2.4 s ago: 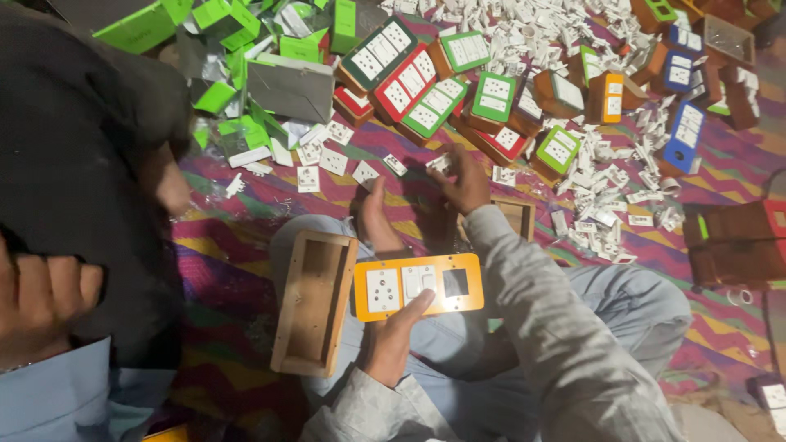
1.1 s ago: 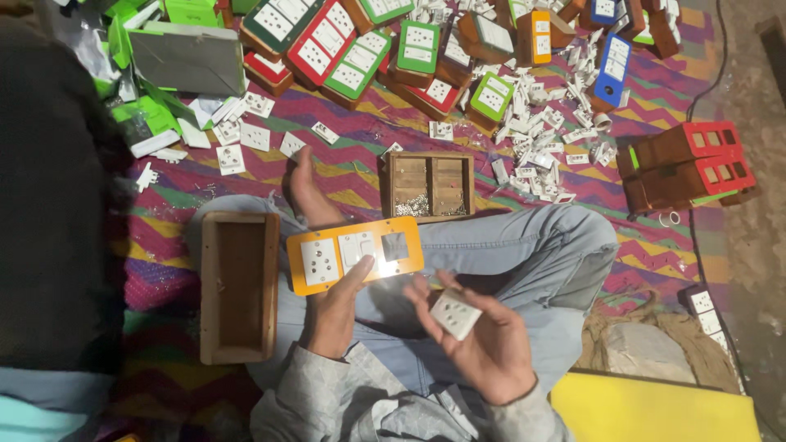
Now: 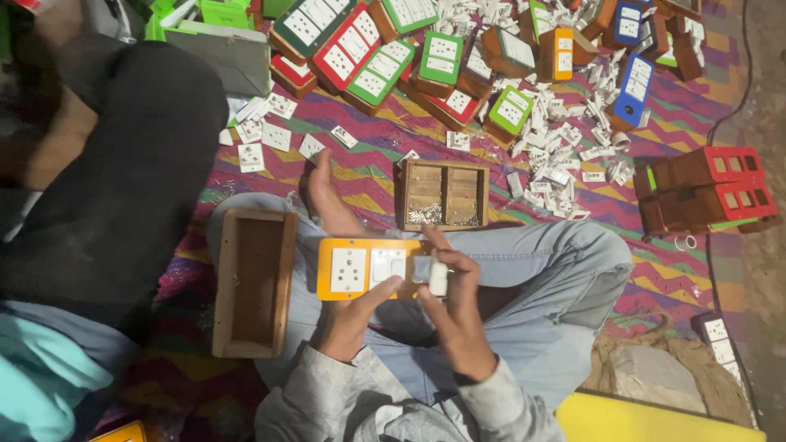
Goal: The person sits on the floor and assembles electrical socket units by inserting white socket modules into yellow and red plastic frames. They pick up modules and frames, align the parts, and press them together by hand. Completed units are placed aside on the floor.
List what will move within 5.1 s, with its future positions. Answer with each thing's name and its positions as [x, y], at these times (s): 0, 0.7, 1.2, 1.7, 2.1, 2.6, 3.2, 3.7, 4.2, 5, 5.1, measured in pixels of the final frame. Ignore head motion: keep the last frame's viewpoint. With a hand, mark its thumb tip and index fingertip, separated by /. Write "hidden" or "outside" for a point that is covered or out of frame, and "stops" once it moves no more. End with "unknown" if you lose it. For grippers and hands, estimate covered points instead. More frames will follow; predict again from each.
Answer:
white socket module: [437, 276] [440, 272] [419, 268] [404, 267] stops
left hand: [394, 283]/[389, 260] [400, 287]/[392, 265] [390, 286]/[380, 258] [385, 283]/[371, 252] [393, 289]/[378, 258] [392, 285]/[374, 254] [393, 288]/[379, 258] [393, 288]/[378, 257] [396, 291]/[385, 263] stops
right hand: [422, 292]/[437, 254] [445, 279]/[447, 268] [430, 271]/[438, 261] [473, 217]/[470, 208] [457, 215]/[461, 207] [461, 207]/[462, 202] [475, 207]/[473, 206] [463, 193]/[470, 192] [420, 262]/[422, 254] [414, 262]/[418, 254] [414, 261]/[418, 254]

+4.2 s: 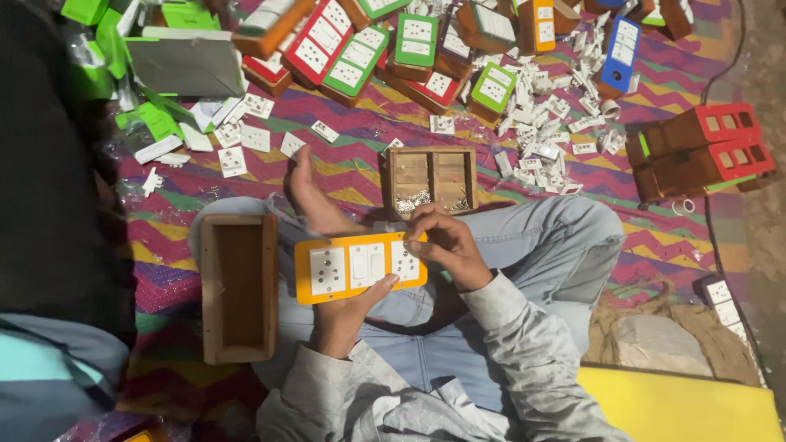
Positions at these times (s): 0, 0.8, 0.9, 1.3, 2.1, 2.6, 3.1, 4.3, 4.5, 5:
yellow switchboard faceplate: [362, 266] [362, 265] [362, 267] [365, 269] [377, 241] [411, 242] [356, 239] stops
white socket module: [405, 260] [401, 257] [402, 257] [403, 258] [415, 225] [427, 231] [358, 207] [346, 204] stops
left hand: [392, 281]/[379, 253] [393, 278]/[380, 253] [394, 278]/[382, 255] [396, 278]/[384, 258] [400, 296]/[403, 280] [420, 272]/[409, 217] [369, 232]/[349, 198] [335, 229]/[362, 203] [331, 228]/[363, 203] [329, 226]/[362, 204]
right hand: [414, 250]/[415, 242] [407, 250]/[410, 242] [408, 249]/[411, 242] [408, 249]/[413, 241] [434, 208]/[420, 219] [443, 207]/[434, 225] [458, 179]/[447, 184] [406, 203]/[411, 195] [405, 201]/[409, 197] [414, 185]/[416, 179]

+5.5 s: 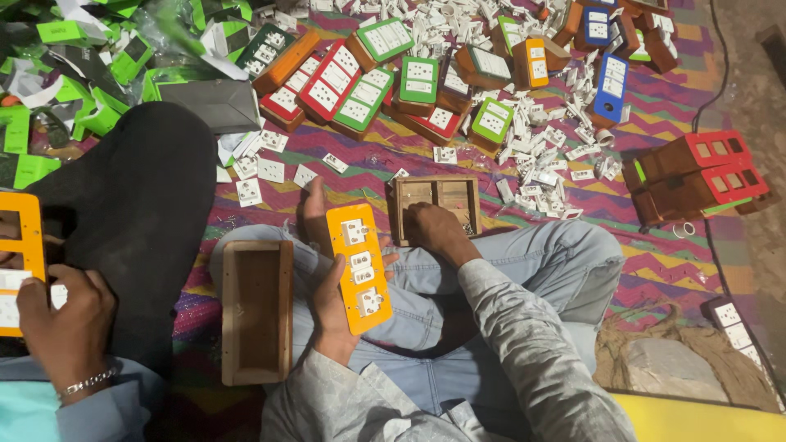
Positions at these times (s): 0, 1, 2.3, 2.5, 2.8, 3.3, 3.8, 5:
yellow switchboard faceplate: [359, 268] [362, 274] [360, 276] [358, 277] [352, 275] [363, 260] [383, 251] [385, 258]
white socket module: [354, 232] [360, 238] [358, 238] [355, 241] [350, 239] [360, 230] [380, 216] [381, 222]
left hand: [335, 255]/[367, 232] [340, 256]/[371, 245] [332, 259]/[365, 250] [330, 269]/[359, 253] [325, 263]/[357, 256] [339, 249]/[372, 242] [362, 238]/[390, 232] [364, 245]/[394, 240]
right hand: [407, 228]/[409, 220] [386, 239]/[382, 235] [377, 258]/[381, 233] [373, 256]/[374, 245] [372, 255]/[368, 236] [378, 244]/[384, 221] [398, 234]/[398, 218] [403, 238]/[400, 223]

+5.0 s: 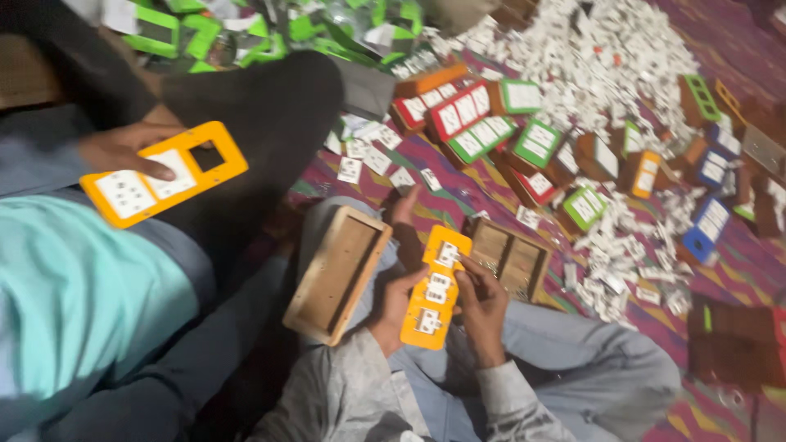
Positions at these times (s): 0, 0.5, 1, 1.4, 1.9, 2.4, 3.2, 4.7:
yellow switchboard faceplate: [436, 287] [427, 291] [425, 292] [426, 291] [425, 291] [424, 290] [449, 289] [423, 302]
white socket module: [447, 254] [440, 259] [437, 259] [437, 259] [437, 259] [437, 259] [457, 262] [427, 268]
left hand: [423, 267]/[450, 275] [412, 269]/[441, 277] [410, 268]/[437, 273] [410, 270]/[436, 273] [410, 269]/[437, 273] [410, 268]/[438, 274] [404, 267]/[433, 247] [428, 271]/[427, 267]
right hand: [462, 278]/[464, 263] [450, 278]/[455, 262] [447, 278]/[451, 269] [450, 278]/[453, 263] [448, 276]/[453, 263] [446, 277]/[453, 267] [477, 270]/[472, 264] [506, 284]/[510, 276]

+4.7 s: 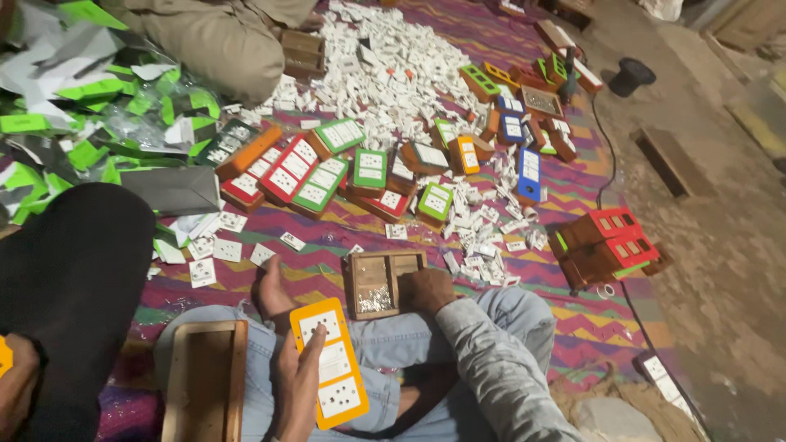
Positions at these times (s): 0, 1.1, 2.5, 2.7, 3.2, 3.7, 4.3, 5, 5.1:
yellow switchboard faceplate: [330, 362] [333, 363] [334, 364] [335, 363] [324, 361] [336, 325] [340, 361] [341, 314] [342, 312]
white socket module: [319, 328] [325, 329] [326, 329] [330, 331] [314, 329] [332, 310] [351, 325] [350, 349] [347, 348]
left hand: [321, 331]/[321, 326] [327, 329]/[325, 326] [331, 331]/[327, 328] [331, 335]/[325, 333] [326, 336]/[306, 322] [355, 356]/[327, 315] [334, 338]/[342, 312] [276, 351]/[340, 335] [276, 354]/[338, 340]
right hand: [409, 295]/[410, 287] [369, 322]/[366, 316] [350, 328]/[350, 332] [354, 330]/[341, 337] [333, 373]/[326, 359] [344, 374]/[349, 335] [372, 319]/[367, 294] [368, 358]/[366, 350] [361, 358]/[366, 348]

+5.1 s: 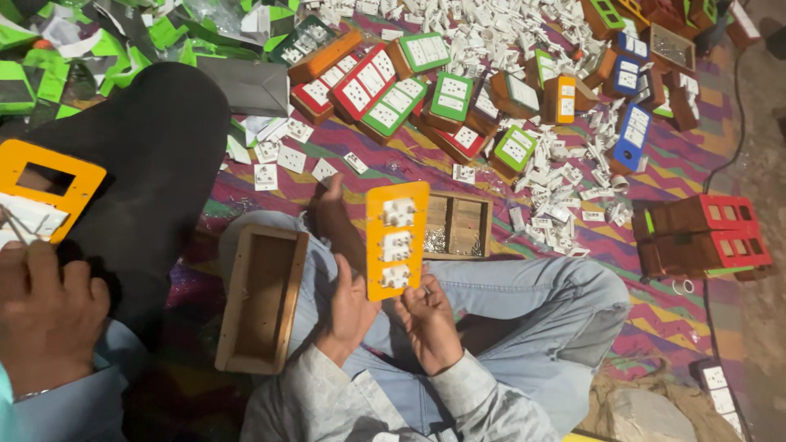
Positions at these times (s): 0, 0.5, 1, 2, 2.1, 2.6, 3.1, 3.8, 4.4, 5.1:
yellow switchboard faceplate: [397, 241] [378, 249] [357, 243] [375, 287] [376, 295] [375, 296] [378, 295] [370, 295] stops
white socket module: [395, 276] [380, 282] [368, 278] [386, 318] [387, 324] [387, 322] [389, 321] [384, 320] stops
left hand: [328, 266]/[388, 267] [332, 263]/[380, 253] [320, 257]/[378, 251] [342, 289]/[400, 296] [343, 295]/[399, 299] [343, 299]/[398, 302] [347, 297]/[398, 297] [343, 295]/[391, 298] stops
right hand: [408, 289]/[414, 280] [413, 279]/[415, 273] [427, 231]/[432, 231] [428, 303]/[430, 298] [423, 324]/[425, 314] [410, 326]/[408, 315] [410, 322]/[410, 313] [405, 331]/[405, 320] [404, 334]/[397, 314] [402, 337]/[405, 325]

